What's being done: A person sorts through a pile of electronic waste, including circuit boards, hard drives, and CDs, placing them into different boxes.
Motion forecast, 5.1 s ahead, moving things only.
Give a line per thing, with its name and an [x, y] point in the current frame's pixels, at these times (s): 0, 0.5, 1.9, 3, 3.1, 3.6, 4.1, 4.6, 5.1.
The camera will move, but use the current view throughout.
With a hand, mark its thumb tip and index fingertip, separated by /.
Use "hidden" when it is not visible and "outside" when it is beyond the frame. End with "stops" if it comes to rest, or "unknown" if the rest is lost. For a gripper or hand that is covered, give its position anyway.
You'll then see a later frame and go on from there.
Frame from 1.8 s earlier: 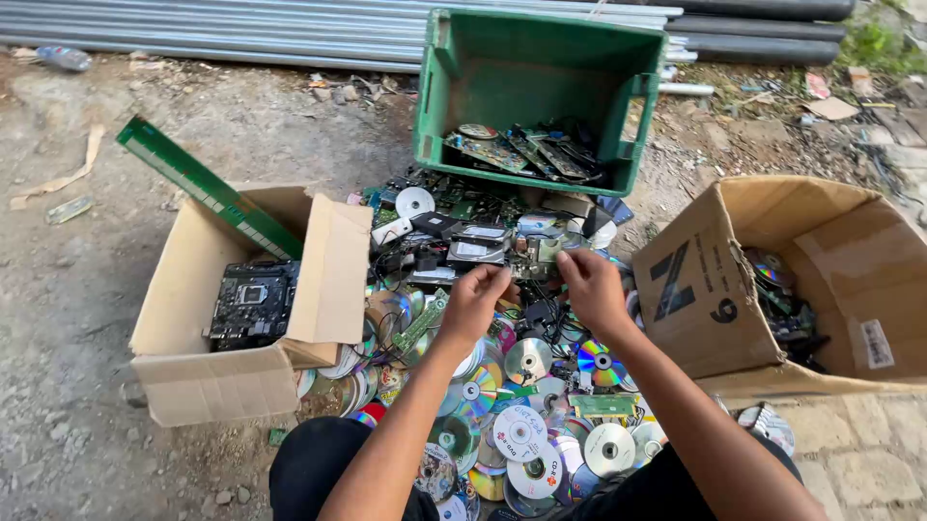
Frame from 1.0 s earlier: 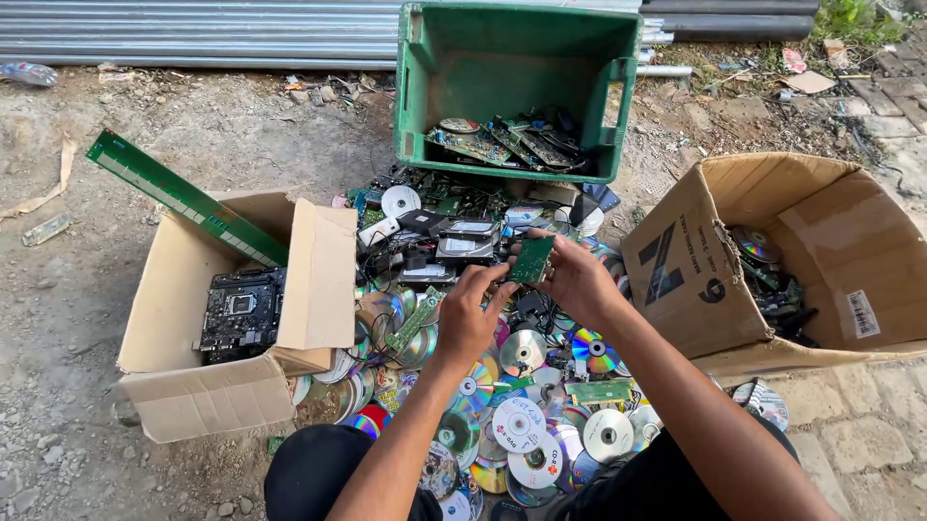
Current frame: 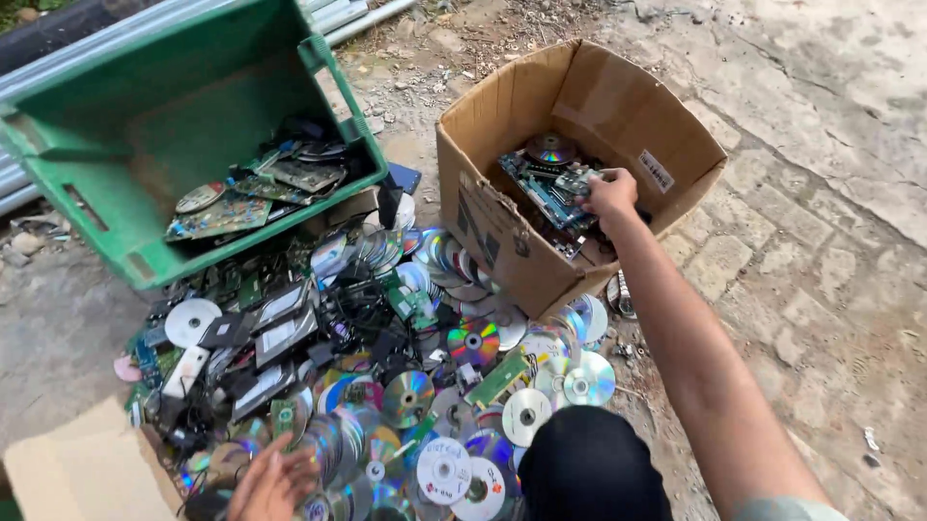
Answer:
small green circuit board with metal components: [578, 182] [597, 163] hidden hidden hidden hidden hidden hidden hidden
rectangular green circuit board with gold edge: [497, 381] [497, 381] hidden [226, 394] [223, 387] [219, 376] [228, 359] [217, 385] [216, 384]
right hand: [592, 177]/[598, 177] [599, 164]/[611, 151] [494, 377]/[492, 373] [250, 387]/[256, 364] [254, 374]/[259, 355] [250, 356]/[258, 336] [276, 346]/[271, 308] [236, 408]/[228, 370] [243, 387]/[238, 357]

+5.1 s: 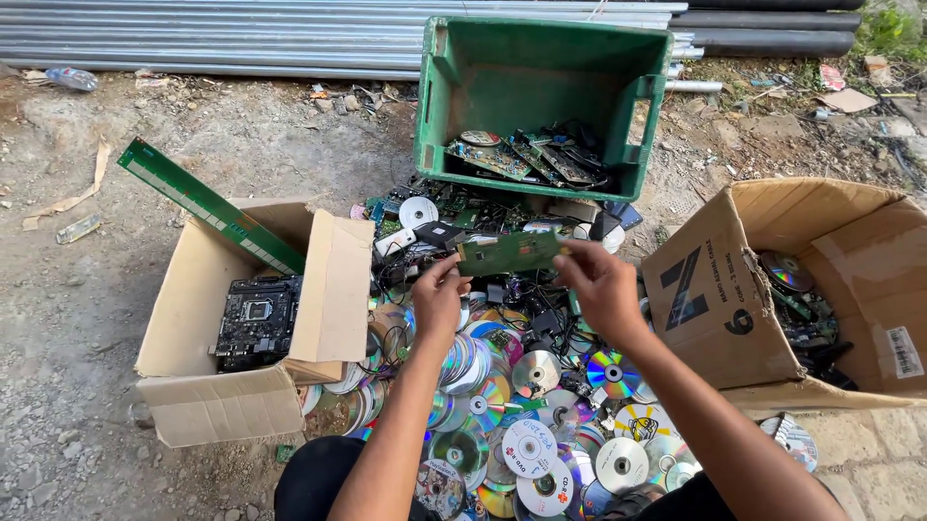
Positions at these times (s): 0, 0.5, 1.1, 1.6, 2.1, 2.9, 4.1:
rectangular green circuit board with gold edge: [508, 253] [562, 279] [529, 277] [305, 280] [226, 325] [243, 334] [243, 334]
left hand: [454, 273]/[458, 257] [534, 317]/[556, 300] [482, 296]/[457, 274] [437, 333]/[428, 296] [334, 329]/[335, 295] [346, 319]/[345, 285] [402, 288]/[393, 267]
right hand: [556, 262]/[559, 243] [588, 264]/[587, 258] [563, 267]/[564, 268] [334, 275]/[339, 278] [270, 322]/[285, 308] [462, 398]/[463, 387] [500, 340]/[500, 334]

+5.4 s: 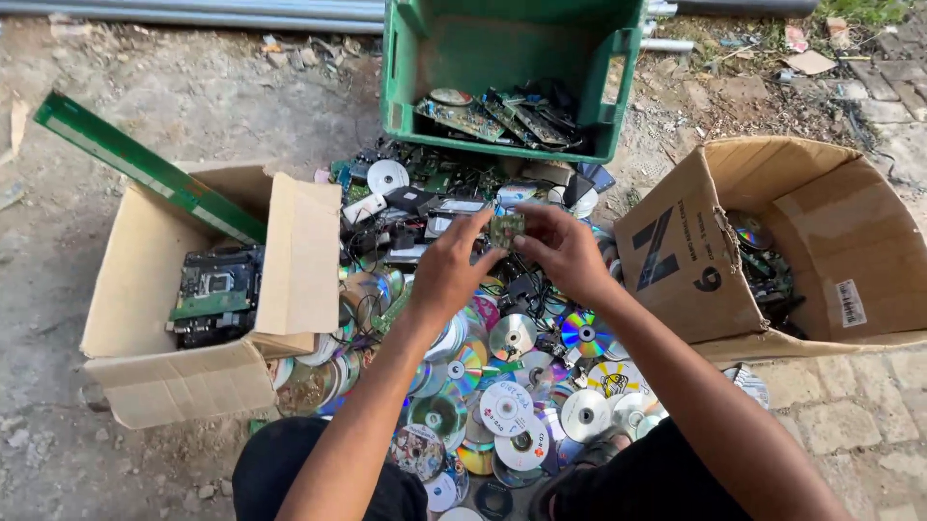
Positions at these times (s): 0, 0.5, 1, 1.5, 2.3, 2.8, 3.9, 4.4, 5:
tiny square circuit board: [504, 229] [502, 220] [504, 228] [513, 225] [506, 226] [501, 225] [538, 116] [541, 128] hidden
left hand: [503, 250]/[493, 209] [499, 239]/[489, 196] [503, 230]/[494, 225] [499, 231]/[499, 249] [502, 243]/[491, 209] [493, 222]/[502, 245] unknown
right hand: [514, 241]/[518, 207] [512, 239]/[518, 197] [518, 229]/[512, 221] [531, 213]/[518, 245] [525, 219]/[520, 204] [522, 222]/[517, 221] [540, 120]/[548, 114] [532, 134]/[541, 125] [417, 290]/[403, 284]

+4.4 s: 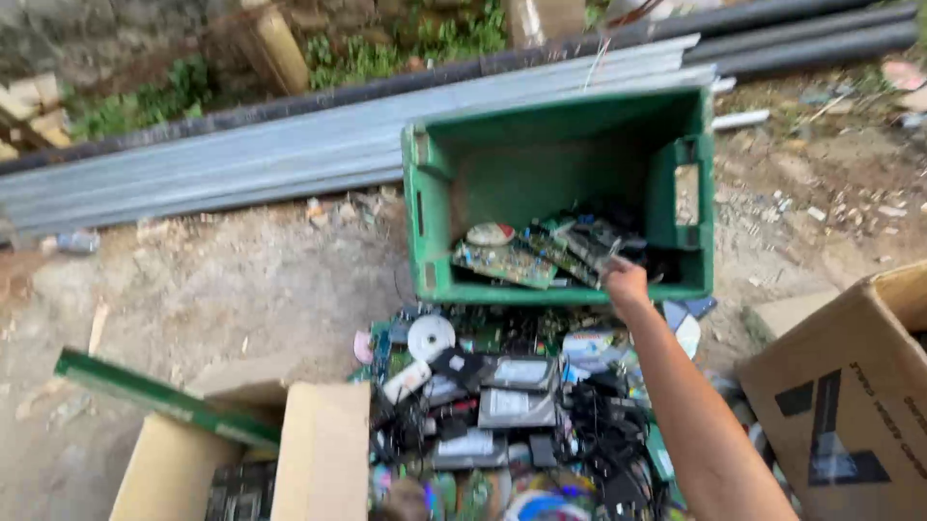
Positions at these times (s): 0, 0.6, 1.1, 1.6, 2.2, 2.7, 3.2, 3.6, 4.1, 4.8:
right hand: [601, 270]/[610, 256] outside/[465, 515] outside outside outside outside outside outside outside outside

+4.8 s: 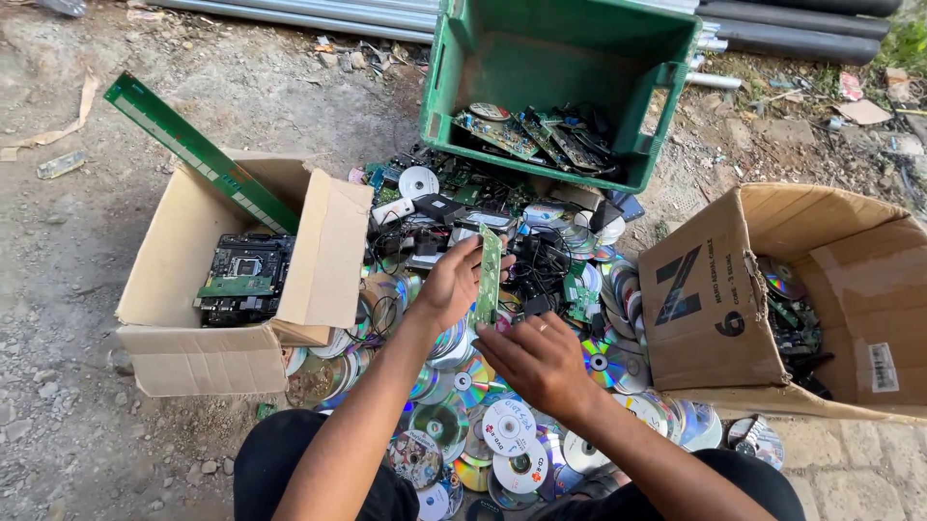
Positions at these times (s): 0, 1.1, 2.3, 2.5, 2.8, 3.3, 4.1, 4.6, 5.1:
long narrow green circuit board with solder dots: [488, 278] [531, 232] [799, 276] [838, 312] [775, 303] hidden hidden hidden hidden
left hand: [475, 237]/[490, 239] [481, 243]/[457, 238] [470, 291]/[465, 277] [448, 304]/[442, 292] unknown
right hand: [482, 338]/[478, 330] [611, 235]/[590, 224] [841, 310]/[845, 318] [855, 340]/[860, 349] [796, 332]/[798, 338] [767, 319]/[779, 319] [572, 339]/[576, 329] [576, 348]/[589, 341] [566, 348]/[590, 338]

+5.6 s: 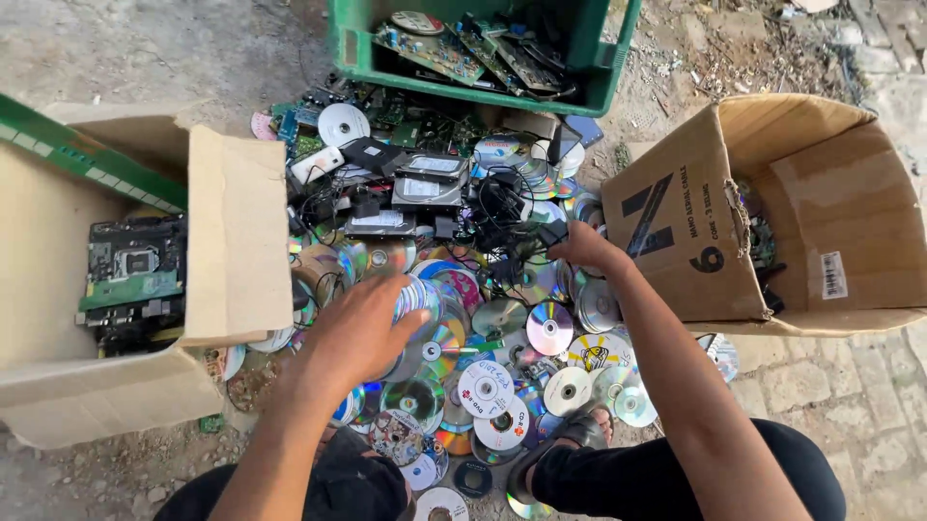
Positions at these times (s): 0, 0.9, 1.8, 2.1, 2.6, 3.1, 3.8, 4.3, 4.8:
black power adapter with tangled cable: [505, 265] [485, 266] [480, 236] [477, 248] [531, 241] [541, 237] [501, 273] [490, 279] [488, 280]
left hand: [425, 311]/[410, 283] [444, 288]/[435, 258] [439, 223]/[439, 230] [453, 229]/[453, 245] [490, 260]/[484, 232] [486, 262]/[476, 263] [496, 256]/[467, 282] [506, 273]/[466, 237] [463, 266]/[447, 234]
right hand: [549, 252]/[561, 240] [511, 159]/[518, 150] [538, 231]/[523, 203] [566, 238]/[585, 192] [566, 196]/[542, 187] [583, 196]/[566, 180] [509, 243]/[486, 237] [509, 240]/[493, 218] [509, 236]/[493, 227]

